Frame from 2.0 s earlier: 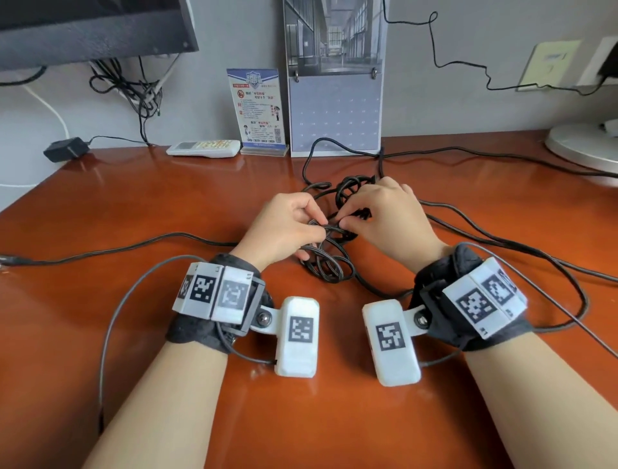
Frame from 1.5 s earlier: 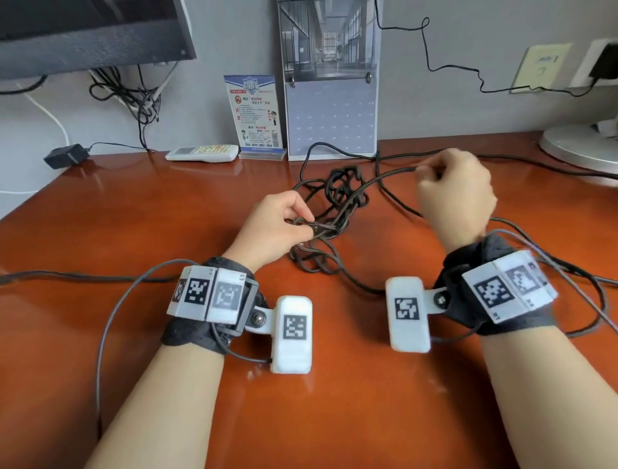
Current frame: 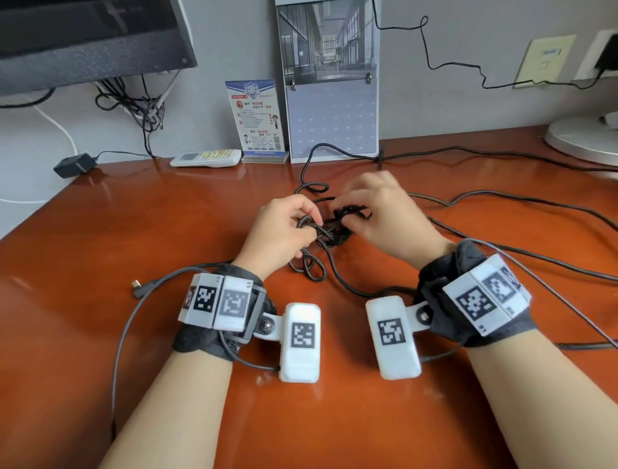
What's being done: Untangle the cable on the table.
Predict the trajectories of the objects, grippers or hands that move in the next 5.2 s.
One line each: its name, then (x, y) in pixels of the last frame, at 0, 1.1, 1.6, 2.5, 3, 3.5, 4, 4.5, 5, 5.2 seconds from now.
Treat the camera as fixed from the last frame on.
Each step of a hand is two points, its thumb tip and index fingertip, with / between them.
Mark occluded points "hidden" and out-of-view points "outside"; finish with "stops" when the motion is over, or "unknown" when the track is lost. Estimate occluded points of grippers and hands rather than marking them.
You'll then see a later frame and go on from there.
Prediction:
tangled black cable: (330, 230) (327, 233) (338, 222) (342, 220) (341, 220) (339, 222) (333, 211) (321, 205) (327, 206) (328, 204)
left hand: (308, 231)/(324, 224) (305, 229)/(322, 224) (311, 226)/(325, 219) (313, 231)/(336, 210) (313, 226)/(323, 213) (306, 230)/(332, 202) (314, 216)/(322, 220) (302, 206)/(313, 203) (311, 232)/(314, 183) (318, 224)/(315, 188)
right hand: (345, 217)/(329, 205) (339, 221)/(330, 215) (382, 202)/(368, 199) (366, 199)/(367, 198) (369, 199)/(367, 198) (368, 195)/(356, 196) (480, 182)/(457, 165) (347, 258)/(342, 265) (356, 225)/(355, 234) (342, 212)/(337, 218)

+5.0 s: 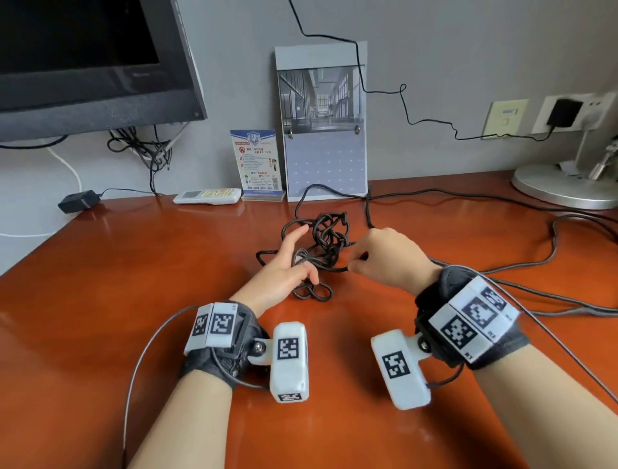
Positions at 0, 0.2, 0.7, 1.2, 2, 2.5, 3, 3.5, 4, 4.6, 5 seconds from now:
tangled black cable: (324, 244) (325, 242) (318, 247) (322, 245) (329, 247) (345, 240) (335, 243) (340, 240) (338, 243) (345, 238) (346, 237)
left hand: (310, 267)/(313, 222) (317, 260)/(313, 227) (308, 276)/(315, 228) (309, 233)/(320, 235) (204, 229)/(207, 226) (313, 238)/(325, 239) (314, 250)/(325, 256) (228, 231)/(229, 217) (322, 246)/(335, 217) (259, 238)/(266, 225) (283, 230)/(285, 211)
right hand: (351, 261)/(350, 269) (339, 250)/(333, 254) (328, 258)/(315, 247) (324, 259)/(318, 249) (338, 261)/(344, 254) (357, 250)/(359, 244) (351, 257)/(349, 255) (371, 252)/(360, 250) (355, 255)/(347, 251) (365, 244)/(369, 243) (372, 249)/(367, 245)

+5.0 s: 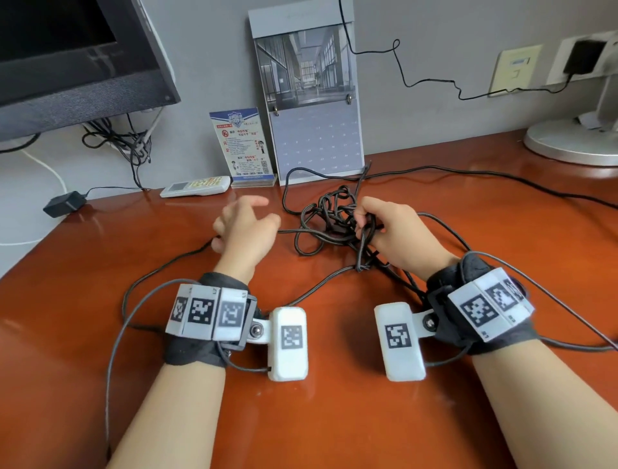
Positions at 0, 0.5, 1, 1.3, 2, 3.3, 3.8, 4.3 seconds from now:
tangled black cable: (340, 220) (338, 232) (349, 220) (340, 224) (325, 226) (334, 220) (352, 222) (353, 221)
left hand: (271, 218)/(271, 197) (327, 229)/(333, 227) (207, 216)/(222, 204) (267, 213)/(285, 189) (260, 211)/(270, 209) (271, 174)/(287, 177) (198, 193)/(210, 193) (326, 214)/(343, 210)
right hand: (370, 232)/(363, 228) (350, 234)/(344, 230) (382, 227)/(370, 220) (369, 230)/(357, 223) (348, 237)/(345, 234) (354, 236)/(358, 228) (378, 230)/(371, 224) (379, 233)/(366, 226)

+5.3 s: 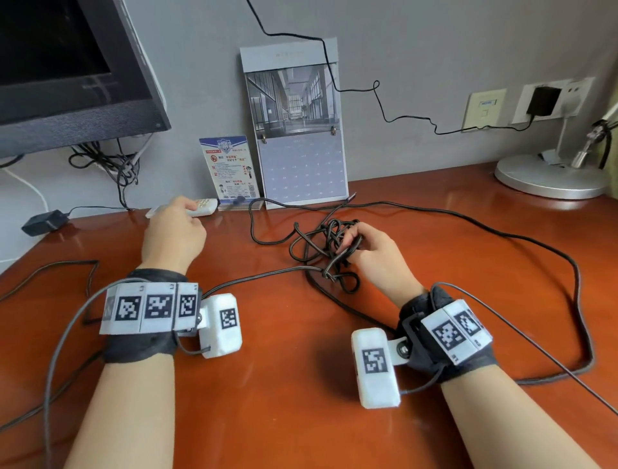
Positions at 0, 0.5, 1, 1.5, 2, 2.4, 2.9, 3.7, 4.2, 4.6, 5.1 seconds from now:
tangled black cable: (330, 250) (336, 254) (324, 266) (306, 245) (304, 246) (300, 249) (302, 255) (301, 253) (300, 256) stops
left hand: (194, 221)/(198, 210) (287, 253)/(312, 267) (299, 259)/(321, 259) (293, 249)/(295, 262) (279, 243)/(286, 254) (281, 246)/(284, 256) (275, 247)/(281, 256) (284, 247)/(287, 260) (275, 255)/(274, 275) (279, 256)/(282, 269) (270, 256)/(273, 270)
right hand: (351, 256)/(343, 249) (353, 240)/(352, 246) (336, 246)/(337, 255) (307, 262)/(307, 263) (326, 242)/(320, 242) (348, 239)/(334, 236) (377, 224)/(368, 225) (346, 230)/(338, 235) (390, 226)/(374, 212) (322, 262)/(315, 257) (346, 246)/(319, 256)

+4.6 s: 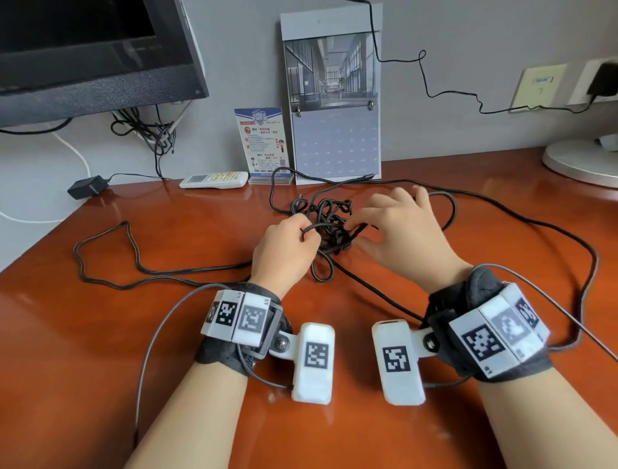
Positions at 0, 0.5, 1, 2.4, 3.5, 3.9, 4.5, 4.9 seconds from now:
tangled black cable: (330, 228) (330, 226) (325, 229) (330, 230) (329, 227) (332, 229) (343, 231) (347, 231)
left hand: (312, 227)/(314, 240) (303, 226)/(305, 240) (298, 232)/(296, 245) (306, 227)/(313, 236) (300, 227)/(312, 226) (312, 230)/(321, 230) (300, 237)/(326, 232) (327, 228)/(335, 234)
right hand: (356, 235)/(349, 230) (382, 220)/(354, 227) (488, 191)/(465, 180) (472, 182)/(460, 158) (459, 176)/(445, 171) (372, 216)/(364, 202) (385, 194)/(380, 201) (386, 195)/(378, 199)

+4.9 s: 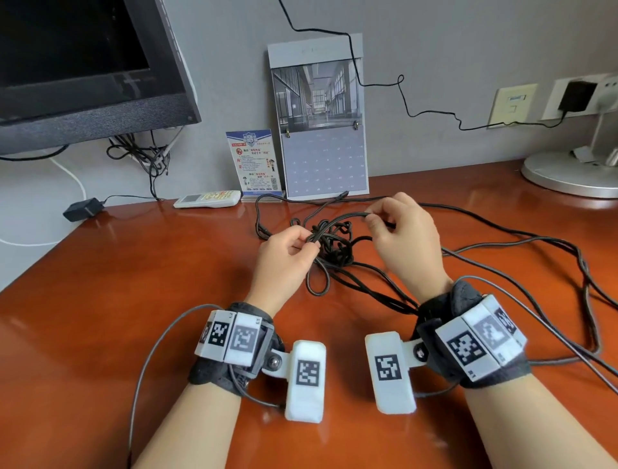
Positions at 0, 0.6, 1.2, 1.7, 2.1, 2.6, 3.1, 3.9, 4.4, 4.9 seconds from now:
tangled black cable: (333, 247) (329, 254) (342, 253) (328, 247) (318, 248) (312, 248) (311, 248) (308, 248) (310, 254) (315, 251)
left hand: (314, 244)/(322, 250) (313, 247)/(330, 232) (304, 237)/(315, 240) (297, 242)/(303, 238) (286, 236)/(293, 249) (281, 241)/(295, 243) (280, 243)/(288, 248) (290, 252)/(285, 238) (282, 268)/(296, 246) (284, 262)/(284, 251)
right hand: (368, 212)/(362, 215) (331, 234)/(322, 233) (352, 208)/(344, 215) (366, 118)/(353, 128) (401, 152)/(375, 124) (301, 182)/(297, 184) (335, 149)/(297, 118) (333, 173)/(328, 178) (366, 147)/(388, 146) (450, 180)/(466, 147)

